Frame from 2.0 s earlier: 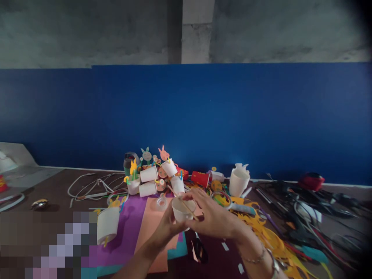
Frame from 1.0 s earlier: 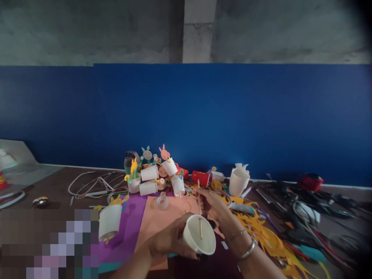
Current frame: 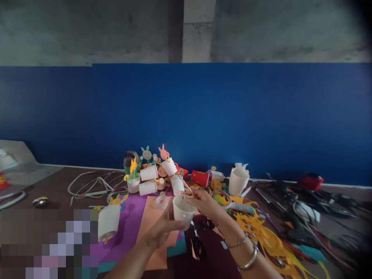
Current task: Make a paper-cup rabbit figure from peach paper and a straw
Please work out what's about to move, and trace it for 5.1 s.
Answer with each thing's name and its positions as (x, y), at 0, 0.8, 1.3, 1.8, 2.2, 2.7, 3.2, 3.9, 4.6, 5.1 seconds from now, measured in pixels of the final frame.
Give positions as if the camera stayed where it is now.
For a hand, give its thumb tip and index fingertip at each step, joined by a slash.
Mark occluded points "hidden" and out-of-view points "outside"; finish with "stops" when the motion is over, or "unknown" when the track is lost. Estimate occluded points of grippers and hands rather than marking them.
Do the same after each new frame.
plain white paper cup: (183, 212) (178, 205) (178, 205) (180, 208) (179, 212) (180, 214) (182, 216) (184, 216) (185, 215) (174, 204)
long wooden stick: (191, 190) (201, 181) (187, 192) (187, 194) (203, 191) (201, 192) (189, 204) (184, 210) (180, 224) (205, 213)
left hand: (186, 225)/(186, 199) (183, 211)/(182, 195) (185, 213)/(182, 197) (186, 214)/(180, 196) (180, 213)/(183, 197) (179, 210)/(184, 200) (177, 217)/(188, 203) (178, 207)/(187, 205) (183, 208)/(187, 199) (178, 204)/(180, 196)
right hand: (185, 196)/(183, 198) (195, 184)/(191, 191) (187, 208)/(185, 207) (188, 211)/(187, 211) (219, 173)/(213, 182) (205, 179)/(202, 189) (197, 188)/(198, 195) (194, 185)/(195, 195) (184, 198)/(189, 204) (180, 215)/(173, 211)

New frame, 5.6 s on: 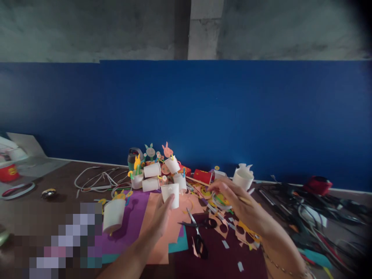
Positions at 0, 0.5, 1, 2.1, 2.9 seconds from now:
plain white paper cup: (170, 196) (181, 203) (183, 206) (181, 204) (185, 207)
left hand: (174, 195)/(176, 189) (188, 208)/(184, 196) (191, 213)/(187, 196) (188, 209)/(187, 196) (191, 217)/(187, 198)
right hand: (219, 185)/(210, 192) (190, 206)/(188, 203) (192, 208)/(192, 211) (189, 206)/(188, 202) (200, 188)/(197, 192)

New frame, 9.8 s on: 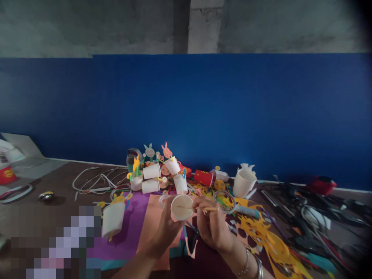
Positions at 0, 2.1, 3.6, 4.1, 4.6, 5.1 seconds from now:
plain white paper cup: (182, 209) (167, 178) (182, 205) (180, 210) stops
left hand: (185, 213)/(180, 199) (162, 173)/(172, 174) (185, 215)/(174, 193) (184, 219)/(174, 196) (184, 216)/(178, 198) (184, 217)/(177, 198)
right hand: (201, 213)/(196, 210) (208, 201)/(208, 201) (201, 188)/(195, 183) unknown

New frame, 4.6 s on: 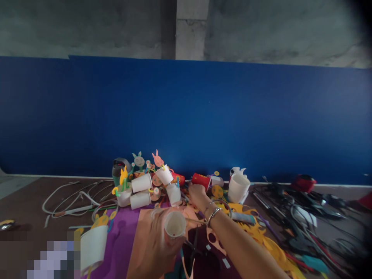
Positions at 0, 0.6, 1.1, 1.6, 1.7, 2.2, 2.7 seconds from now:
pink straw: hidden hidden hidden (203, 188) (201, 190) (188, 185) (181, 184)
blue straw: hidden hidden (211, 187) (218, 180) (216, 182) (205, 186) hidden
left hand: (179, 233)/(172, 212) (179, 234)/(171, 212) (175, 228)/(169, 208) (176, 198)/(176, 194) (182, 196)/(182, 194) (186, 197)/(186, 201) (183, 194)/(181, 195)
right hand: (188, 194)/(190, 189) (201, 193)/(195, 185) (200, 194)/(200, 189) (205, 181)/(203, 186) (203, 182)/(201, 190) (196, 195)/(194, 191) unknown

